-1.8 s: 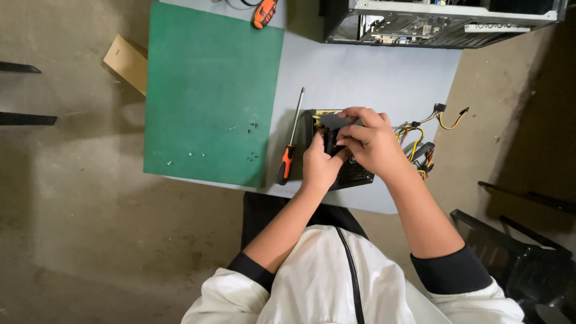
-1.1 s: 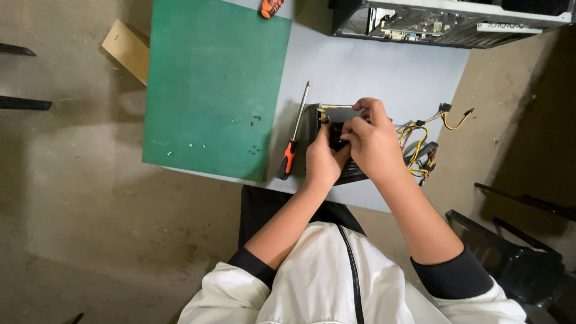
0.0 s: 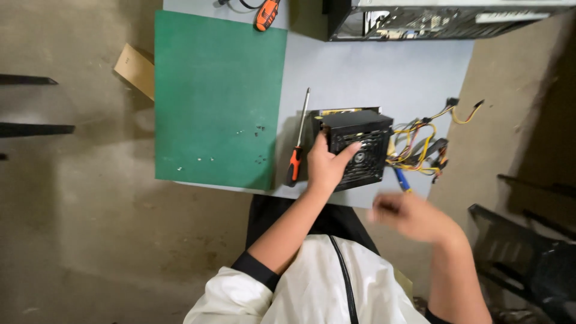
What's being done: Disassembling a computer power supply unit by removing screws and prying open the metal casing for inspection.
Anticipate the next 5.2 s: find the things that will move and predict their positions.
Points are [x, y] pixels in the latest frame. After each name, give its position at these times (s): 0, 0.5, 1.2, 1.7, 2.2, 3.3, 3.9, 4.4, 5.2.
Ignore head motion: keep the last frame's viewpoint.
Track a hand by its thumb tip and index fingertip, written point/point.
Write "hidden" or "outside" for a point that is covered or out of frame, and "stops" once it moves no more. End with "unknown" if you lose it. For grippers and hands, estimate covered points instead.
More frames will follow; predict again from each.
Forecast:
black power supply casing with fan grille: [357, 148] [355, 146] [357, 149] [358, 147] [358, 145] [363, 144] [364, 143] stops
long screwdriver with orange and black handle: [299, 140] [301, 138] [419, 249] [394, 186] [402, 183] [397, 178] [407, 184] [397, 186] [409, 188]
left hand: [359, 142]/[335, 131] [361, 141]/[335, 126] [359, 145]/[341, 130] [358, 145]/[339, 123] [361, 146]/[341, 124] [365, 149]/[348, 137] [365, 149]/[344, 141] [363, 146]/[347, 132] [367, 148]/[349, 138]
right hand: [374, 216]/[379, 218] [286, 186]/[308, 180] [430, 283]/[428, 269] [411, 226]/[411, 200] [425, 216]/[416, 199] [441, 210]/[445, 190] [446, 226]/[459, 204] [444, 208]/[435, 234] [453, 227]/[455, 214]

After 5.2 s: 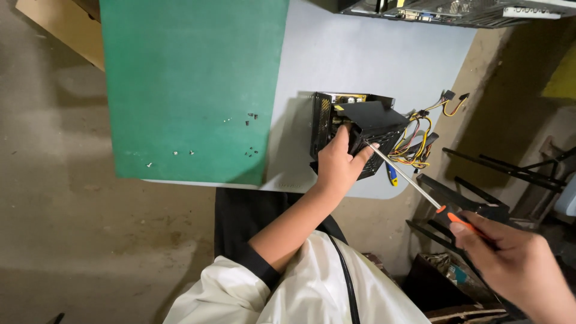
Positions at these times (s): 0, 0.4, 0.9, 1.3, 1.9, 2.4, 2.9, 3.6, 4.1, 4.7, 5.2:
black power supply casing with fan grille: [373, 135] [371, 133] [371, 133] [372, 133] [375, 135] [372, 135] [373, 133] [373, 135] [376, 133] [362, 142] [364, 139]
long screwdriver with orange and black handle: [434, 202] [442, 193] [433, 200] [445, 195] [445, 197] [437, 200] [441, 199] [442, 195] [478, 204] [431, 151] [408, 128]
left hand: [376, 146]/[353, 132] [373, 146]/[353, 126] [374, 145]/[353, 125] [376, 147]/[354, 126] [377, 146]/[357, 129] [376, 145]/[353, 128] [377, 145]/[352, 138] [373, 146]/[353, 128] [380, 146]/[356, 141] [364, 139]/[344, 123] [371, 132]/[347, 107]
right hand: [462, 234]/[460, 219] [466, 219]/[481, 210] [464, 222]/[453, 240] [474, 225]/[486, 208] [482, 215]/[471, 228] [459, 225]/[471, 217] [472, 210]/[469, 242] [466, 226]/[479, 209] [499, 236]/[511, 219] [402, 161]/[405, 151] [382, 161]/[392, 159]

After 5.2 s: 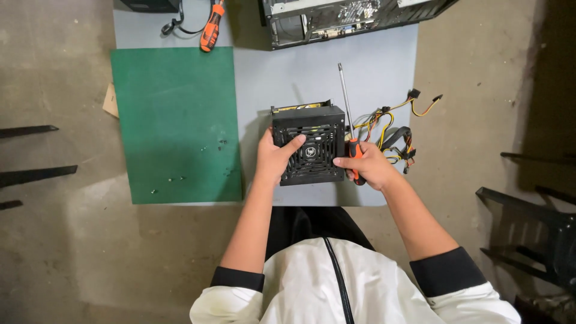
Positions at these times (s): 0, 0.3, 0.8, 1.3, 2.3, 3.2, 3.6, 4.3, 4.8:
long screwdriver with orange and black handle: [351, 129] [349, 130] [353, 128] [353, 128] [341, 128] [341, 130] [339, 131] [341, 133] [344, 131]
left hand: [305, 138]/[288, 123] [304, 137]/[288, 125] [243, 143]/[234, 136] [225, 145]/[225, 143] [331, 176]/[328, 173] [327, 175]/[321, 172] [323, 173]/[319, 169] [328, 175]/[321, 172] [328, 174]/[320, 170]
right hand: [335, 164]/[346, 161] [336, 163]/[342, 156] [341, 158]/[346, 154] [339, 158]/[343, 155] [326, 158]/[331, 154] stops

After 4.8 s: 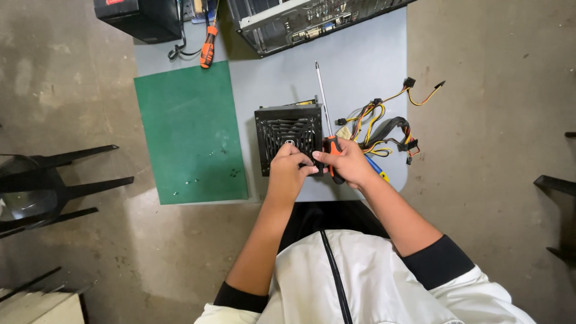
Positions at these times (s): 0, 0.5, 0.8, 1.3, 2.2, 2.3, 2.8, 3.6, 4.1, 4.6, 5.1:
black power supply casing with fan grille: [290, 140] [291, 139] [293, 140] [299, 135] [309, 144] [308, 145] [309, 148] stops
long screwdriver with orange and black handle: [328, 126] [330, 126] [333, 127] [339, 122] [345, 123] [344, 125] [350, 134] [348, 244] [344, 242] [348, 238] [348, 233]
left hand: [318, 169]/[309, 165] [316, 168]/[313, 165] [310, 198]/[306, 200] [297, 165]/[298, 180] [286, 164]/[285, 165] [293, 170]/[292, 165] [303, 181]/[304, 169] [302, 181]/[303, 175] stops
right hand: [313, 156]/[319, 151] [315, 155]/[319, 149] [317, 155]/[322, 150] [322, 151]/[329, 149] [332, 155]/[338, 151] [333, 158]/[339, 153] [337, 162]/[345, 153] [343, 272]/[356, 257] [338, 268]/[349, 254] [343, 266]/[359, 243] [346, 263]/[362, 235]

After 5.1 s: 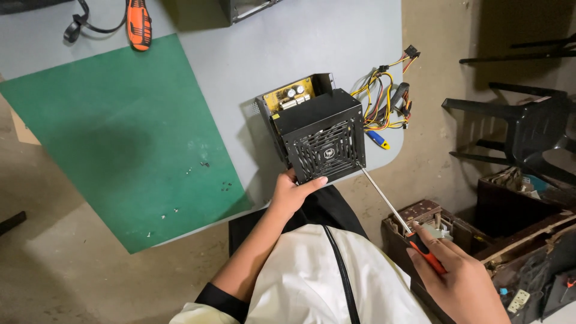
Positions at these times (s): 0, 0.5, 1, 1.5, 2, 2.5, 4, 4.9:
black power supply casing with fan grille: [323, 140] [320, 139] [310, 144] [319, 147] [325, 148] [328, 148] [333, 150] [327, 152]
long screwdriver with orange and black handle: [403, 225] [429, 204] [388, 152] [379, 142] [385, 146] [385, 153] [351, 227] [352, 234]
left hand: [324, 179]/[317, 173] [325, 180]/[316, 166] [318, 177]/[301, 150] [312, 200]/[292, 182] [351, 166]/[342, 141] [353, 166]/[340, 149] [358, 162]/[350, 150] [347, 165]/[351, 144]
right hand: [416, 257]/[417, 223] [393, 215]/[401, 209] [347, 170]/[371, 166] [345, 165]/[363, 159] [348, 162]/[365, 158] [349, 163]/[367, 163] [348, 253]/[351, 230] [354, 254]/[339, 250]

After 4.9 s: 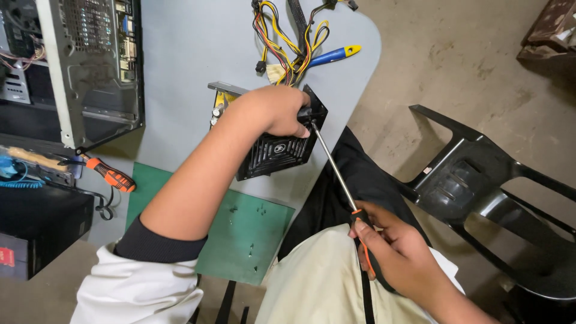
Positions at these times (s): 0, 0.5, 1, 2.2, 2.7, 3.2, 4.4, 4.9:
black power supply casing with fan grille: [283, 140] [282, 133] [280, 137] [280, 142] [281, 143] [283, 144] [289, 151] [289, 147]
long screwdriver with orange and black handle: [351, 202] [350, 196] [352, 190] [375, 187] [392, 166] [384, 177] [389, 174] [397, 154]
left hand: [306, 135]/[305, 103] [300, 126]/[286, 108] [299, 127]/[288, 98] [300, 130]/[291, 103] [301, 127]/[288, 104] [303, 127]/[289, 103] [307, 131]/[290, 110] [306, 126]/[291, 107]
right hand: [360, 224]/[349, 226] [359, 216]/[352, 208] [365, 203]/[356, 213] [387, 185]/[378, 212] [404, 180]/[414, 168] [396, 179]/[385, 203] [403, 174]/[401, 199] [415, 167]/[426, 172]

